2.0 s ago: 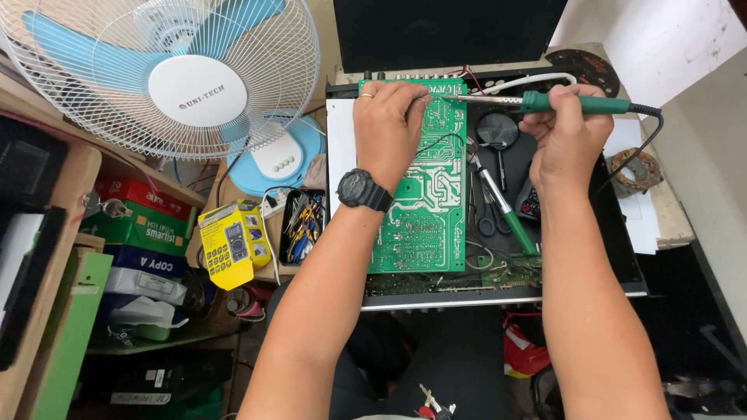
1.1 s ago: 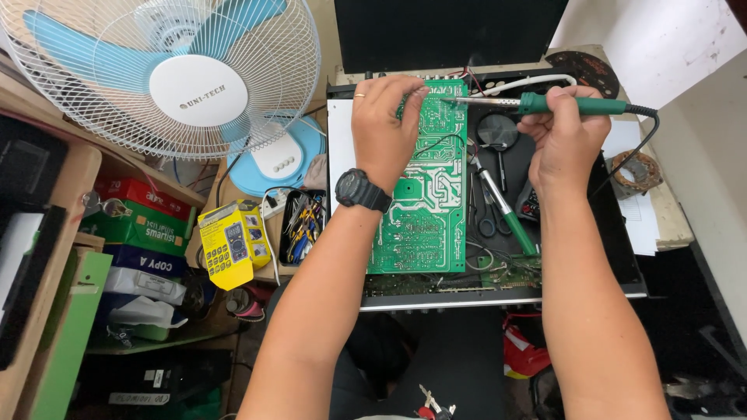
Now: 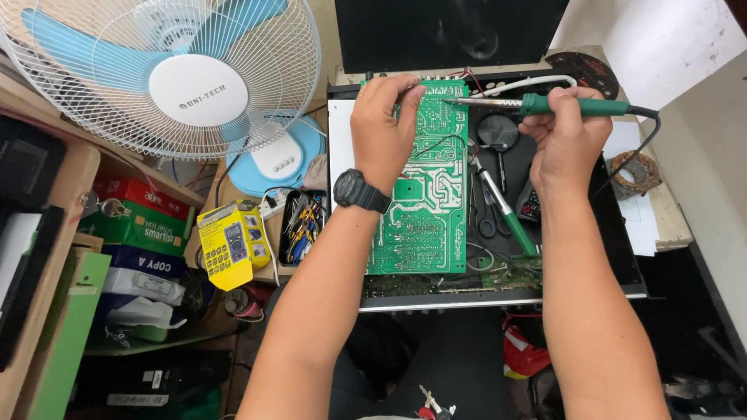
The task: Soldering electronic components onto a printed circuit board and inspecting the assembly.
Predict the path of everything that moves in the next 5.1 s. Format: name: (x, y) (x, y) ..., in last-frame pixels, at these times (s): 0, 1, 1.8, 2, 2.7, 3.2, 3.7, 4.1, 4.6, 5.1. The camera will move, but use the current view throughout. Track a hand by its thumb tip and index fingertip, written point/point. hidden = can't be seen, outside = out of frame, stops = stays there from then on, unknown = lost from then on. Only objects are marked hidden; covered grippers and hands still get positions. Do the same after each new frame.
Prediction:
thin solder wire: (426, 87) (432, 94) (437, 98) (435, 96) (438, 97) (440, 97) (439, 98) (438, 98) (440, 96) hidden
left hand: (419, 89)/(418, 83) (424, 93)/(423, 90) (430, 96)/(428, 95) (430, 95)/(426, 94) (426, 88)/(425, 89) (436, 97)/(428, 96) (432, 96)/(427, 97) (432, 97)/(426, 95) (430, 95)/(428, 98) (414, 72)/(411, 73)

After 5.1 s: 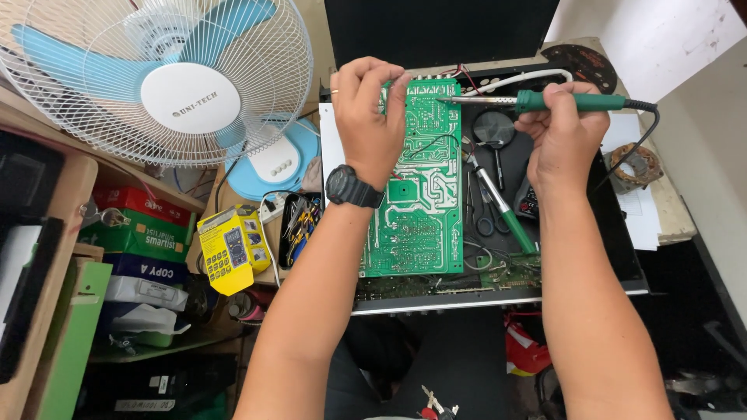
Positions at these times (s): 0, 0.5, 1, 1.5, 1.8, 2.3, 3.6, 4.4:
green soldering iron: (533, 100) (533, 101) (549, 97) (555, 101) (551, 100) (547, 103) stops
left hand: (403, 74)/(401, 75) (400, 74)/(399, 74) (402, 76)/(400, 77) (424, 93)/(423, 95) (430, 97)/(426, 98) (436, 100)/(435, 97) stops
right hand: (552, 90)/(556, 95) (552, 90)/(555, 95) (570, 85)/(571, 91) (578, 86)/(578, 96) (572, 89)/(570, 95) (569, 87)/(569, 96) stops

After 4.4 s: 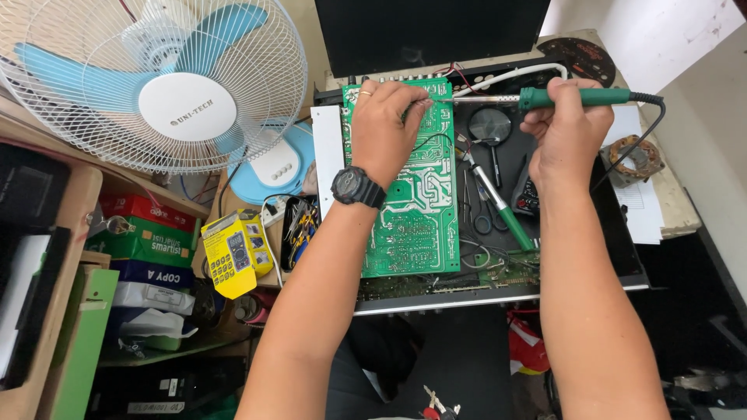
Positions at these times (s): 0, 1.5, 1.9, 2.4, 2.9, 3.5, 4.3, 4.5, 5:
left hand: (428, 98)/(425, 97) (413, 95)/(418, 86) (420, 102)/(423, 101) (420, 103)/(424, 100) (413, 95)/(417, 91) (414, 99)/(418, 97) (417, 104)/(420, 102) stops

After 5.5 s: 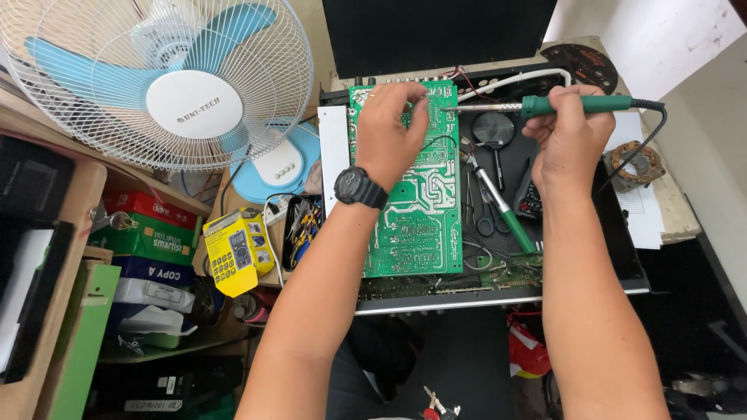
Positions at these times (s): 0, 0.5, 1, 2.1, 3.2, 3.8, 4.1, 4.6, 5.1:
green soldering iron: (538, 106) (542, 104) (544, 106) outside (723, 168) (675, 171) (669, 175) stops
thin solder wire: (431, 98) hidden hidden hidden hidden hidden hidden (427, 263) hidden
left hand: (421, 100)/(427, 98) (398, 89)/(402, 90) (379, 101)/(379, 97) (360, 255)/(357, 253) (371, 258)/(368, 254) (369, 258)/(358, 245) (394, 256)/(389, 247) (420, 259)/(411, 248) (335, 230)/(328, 219)
right hand: (556, 95)/(557, 100) (563, 92)/(565, 101) (563, 93)/(566, 97) outside (696, 169)/(725, 160) (634, 183)/(711, 164) (501, 263)/(499, 241) (429, 270)/(421, 257) (499, 209)/(500, 206)

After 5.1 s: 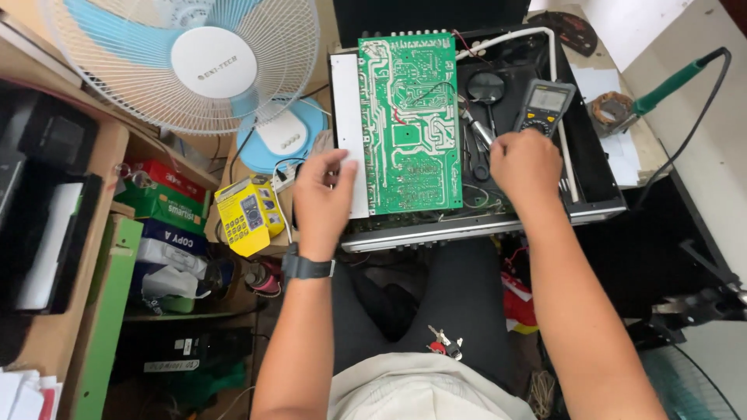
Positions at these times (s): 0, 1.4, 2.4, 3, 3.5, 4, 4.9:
green circuit board with heatsink: (400, 126) (396, 106) (396, 140) (403, 185) (404, 187) (419, 171) (419, 179)
left hand: (352, 161)/(346, 152) (358, 105)/(327, 102) (341, 170)/(331, 126) (342, 225)/(323, 156) (353, 217)/(339, 160) (360, 197)/(356, 160) (361, 201)/(362, 163)
right hand: (497, 149)/(498, 148) (458, 105)/(453, 91) (499, 146)/(481, 129) (489, 199)/(490, 182) (488, 197)/(483, 182) (497, 170)/(481, 168) (510, 121)/(497, 107)

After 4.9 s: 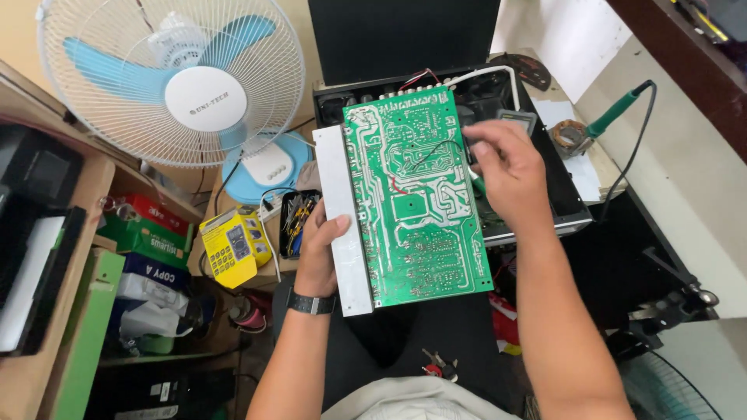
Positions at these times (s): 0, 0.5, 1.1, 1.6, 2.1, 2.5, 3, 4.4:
right hand: (482, 142)/(469, 130) (464, 138)/(448, 136) (471, 140)/(451, 138) (439, 153)/(447, 143) (430, 144)/(442, 141) (420, 151)/(425, 149) (421, 148)/(423, 149) (443, 133)/(439, 116)

